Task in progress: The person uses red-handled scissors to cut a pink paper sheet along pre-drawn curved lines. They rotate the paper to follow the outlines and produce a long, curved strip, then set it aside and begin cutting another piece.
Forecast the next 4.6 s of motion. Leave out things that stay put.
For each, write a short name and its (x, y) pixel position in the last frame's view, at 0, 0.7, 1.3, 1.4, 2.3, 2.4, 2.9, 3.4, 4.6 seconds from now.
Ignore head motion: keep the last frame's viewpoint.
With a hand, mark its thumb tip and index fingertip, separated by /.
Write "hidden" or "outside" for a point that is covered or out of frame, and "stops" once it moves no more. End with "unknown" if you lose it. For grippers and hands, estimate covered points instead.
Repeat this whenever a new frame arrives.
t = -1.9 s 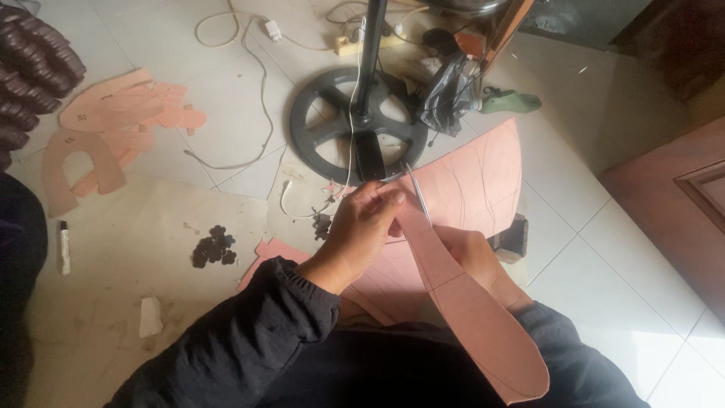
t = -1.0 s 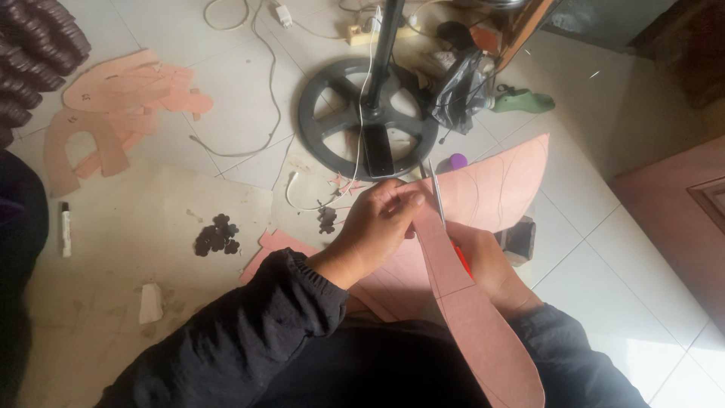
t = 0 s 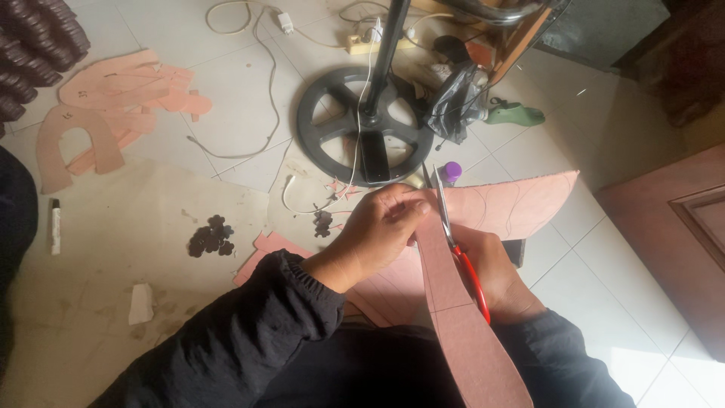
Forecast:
red-handled scissors: (452, 240) (459, 243) (458, 243) (458, 242) (458, 249) (459, 252) (457, 261) (464, 256) (572, 206)
long curved pink paper strip: (455, 311) (441, 323) (437, 322) (432, 320) (416, 323) (408, 325) (384, 330) (383, 326) (437, 128)
pink paper sheet with drawn outlines: (504, 207) (525, 223) (526, 228) (524, 222) (518, 231) (521, 236) (507, 250) (478, 266) (424, 228)
left hand: (427, 206)/(432, 208) (432, 213)/(438, 214) (430, 214)/(436, 216) (428, 208)/(439, 212) (423, 214)/(428, 218) (426, 220)/(431, 225) (423, 235)/(423, 238) (427, 229)/(430, 228) (421, 206)/(435, 198)
right hand: (437, 254)/(430, 240) (444, 258)/(444, 254) (447, 262)/(443, 256) (446, 263)/(437, 249) (457, 263)/(454, 261) (456, 268)/(458, 265) (455, 278)/(465, 283) (459, 273)/(469, 276) (528, 226)/(514, 215)

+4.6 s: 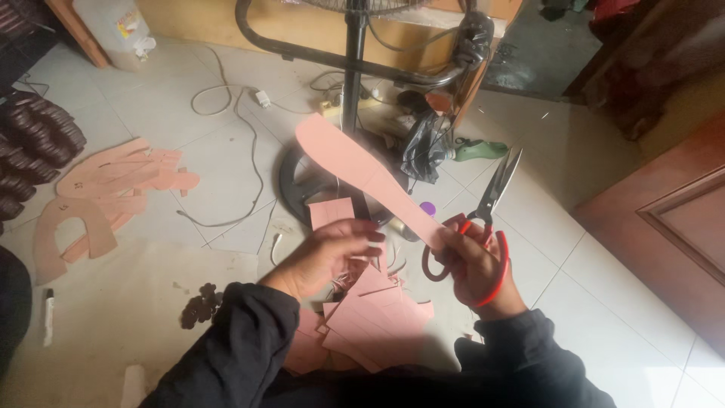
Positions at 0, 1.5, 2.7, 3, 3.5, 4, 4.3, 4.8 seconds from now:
red-handled scissors: (480, 221) (411, 257) (409, 261) (409, 263) (413, 269) (420, 274) (425, 275) (416, 274)
long curved pink paper strip: (368, 176) (312, 215) (306, 243) (304, 243) (302, 243) (298, 233) (299, 228) (305, 198)
left hand: (365, 238)/(379, 230) (391, 228)/(400, 232) (390, 234)/(394, 230) (387, 236)/(393, 233) (387, 240)/(394, 238) (391, 244)/(396, 242) (390, 243)/(397, 242) (382, 234)/(388, 233)
right hand: (452, 242)/(440, 235) (393, 278)/(390, 268) (400, 278)/(399, 278) (400, 280)/(400, 277) (407, 286)/(407, 285) (418, 291)/(421, 294) (423, 291)/(427, 293) (410, 285)/(412, 294)

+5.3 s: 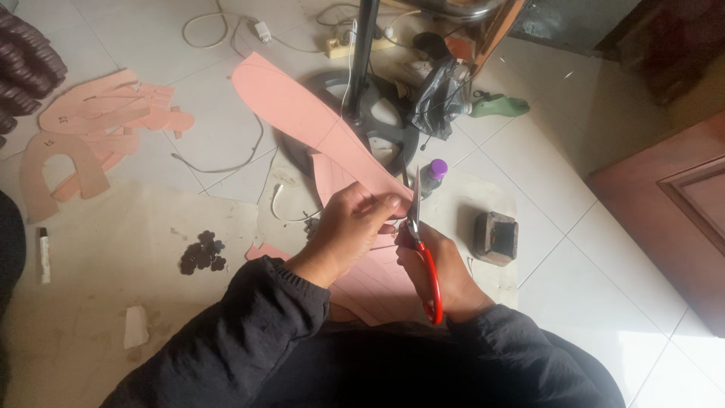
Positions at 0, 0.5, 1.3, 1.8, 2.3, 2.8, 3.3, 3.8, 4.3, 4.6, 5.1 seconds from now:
long curved pink paper strip: (322, 129) (320, 125) (315, 117) (325, 108) (355, 110) (353, 107) (351, 108) (364, 126) (362, 127) (355, 130) (359, 142)
left hand: (395, 200)/(402, 198) (398, 198)/(403, 198) (388, 194)/(394, 195) (385, 193)/(388, 196) (385, 194)/(388, 198) (386, 192)/(387, 196) (384, 191)/(387, 192) (385, 203)/(384, 206) (384, 201)/(387, 205) (366, 173)/(366, 187) (380, 199)/(383, 192)

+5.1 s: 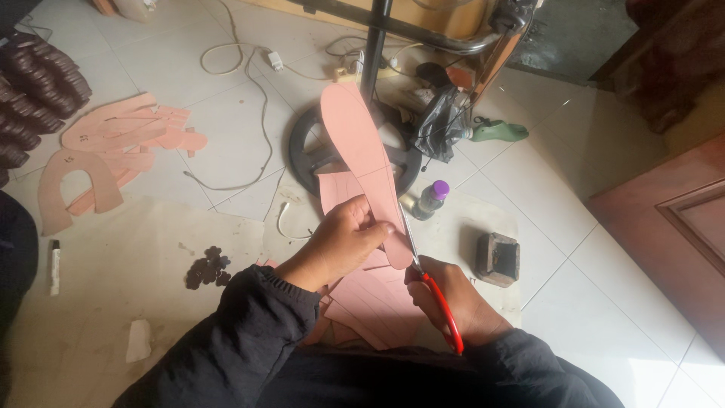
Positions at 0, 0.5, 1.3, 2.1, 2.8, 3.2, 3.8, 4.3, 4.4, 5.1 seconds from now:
red-handled scissors: (418, 267) (416, 266) (420, 266) (423, 267) (423, 268) (424, 267) (427, 268) (429, 268) stops
long curved pink paper strip: (370, 170) (367, 170) (376, 180) (377, 185) (383, 191) (380, 191) (386, 202) (384, 200) (384, 200) (392, 211)
left hand: (390, 226)/(393, 219) (387, 225)/(388, 219) (397, 232)/(405, 226) (390, 223)/(395, 210) (393, 233)/(399, 223) (393, 229)/(394, 221) (401, 240)/(404, 235) (400, 235)/(404, 226) (399, 234)/(401, 227) (400, 229)/(403, 225)
right hand: (415, 288)/(413, 288) (415, 284)/(419, 294) (418, 282)/(422, 288) (419, 286)/(423, 289) (416, 291)/(418, 288) (418, 287)/(423, 297) (417, 288)/(420, 286) (424, 295)/(431, 299) (426, 294)/(431, 296) (432, 294)/(429, 288)

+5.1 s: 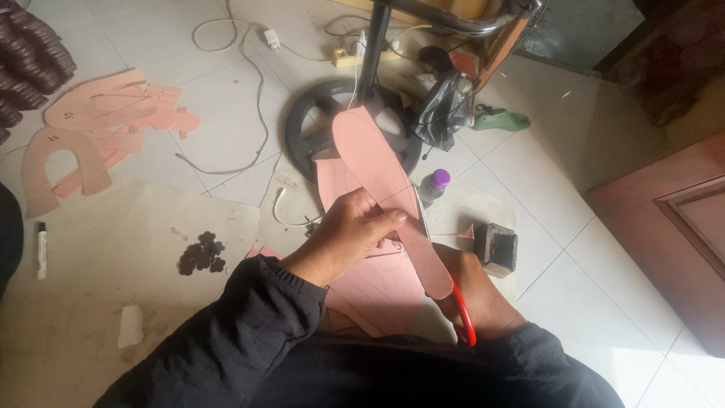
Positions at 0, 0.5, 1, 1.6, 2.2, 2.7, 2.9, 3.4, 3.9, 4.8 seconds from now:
long curved pink paper strip: (393, 196) (389, 196) (397, 211) (393, 207) (400, 219) (399, 215) (403, 226) (407, 234) (411, 238) (398, 240)
left hand: (402, 215)/(405, 211) (399, 215)/(397, 211) (398, 210)/(397, 209) (397, 207)/(398, 205) (403, 218)/(403, 217) (401, 207)/(397, 210) (398, 208)/(397, 207) (403, 216)/(401, 215) (402, 218)/(407, 218) (386, 198)/(384, 202)
right hand: (432, 282)/(429, 276) (431, 277)/(435, 278) (418, 281)/(420, 276) (429, 281)/(436, 283) (430, 278)/(432, 278) (431, 273)/(436, 276) (426, 275)/(430, 272) (423, 281)/(426, 276) (419, 273)/(422, 274) (410, 280)/(414, 276)

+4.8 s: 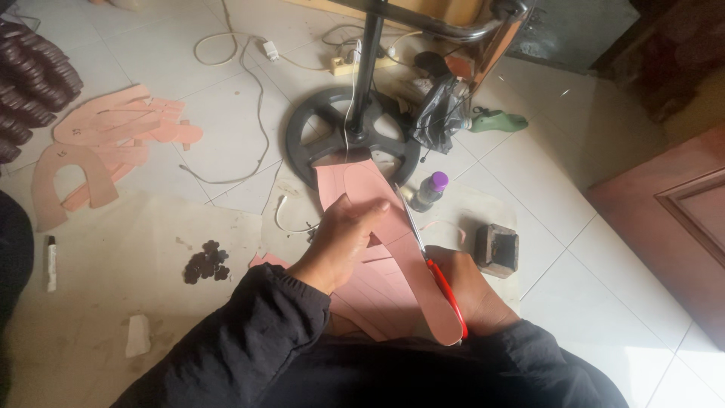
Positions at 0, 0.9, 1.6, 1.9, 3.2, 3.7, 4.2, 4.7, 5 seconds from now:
long curved pink paper strip: (402, 244) (409, 256) (416, 264) (407, 269) (409, 282) stops
left hand: (389, 202)/(387, 206) (394, 212)/(397, 206) (404, 218)/(399, 217) (395, 206)/(402, 211) (401, 219)/(408, 216) (408, 224)/(415, 228) (405, 225)/(409, 227) (398, 219)/(409, 216) (400, 217)/(411, 217)
right hand: (415, 283)/(419, 279) (418, 283)/(427, 284) (427, 271)/(432, 280) (430, 272)/(426, 275) (429, 278)/(428, 280) (422, 271)/(420, 265) (427, 276)/(427, 278) (424, 275)/(418, 263) (424, 275)/(420, 270)

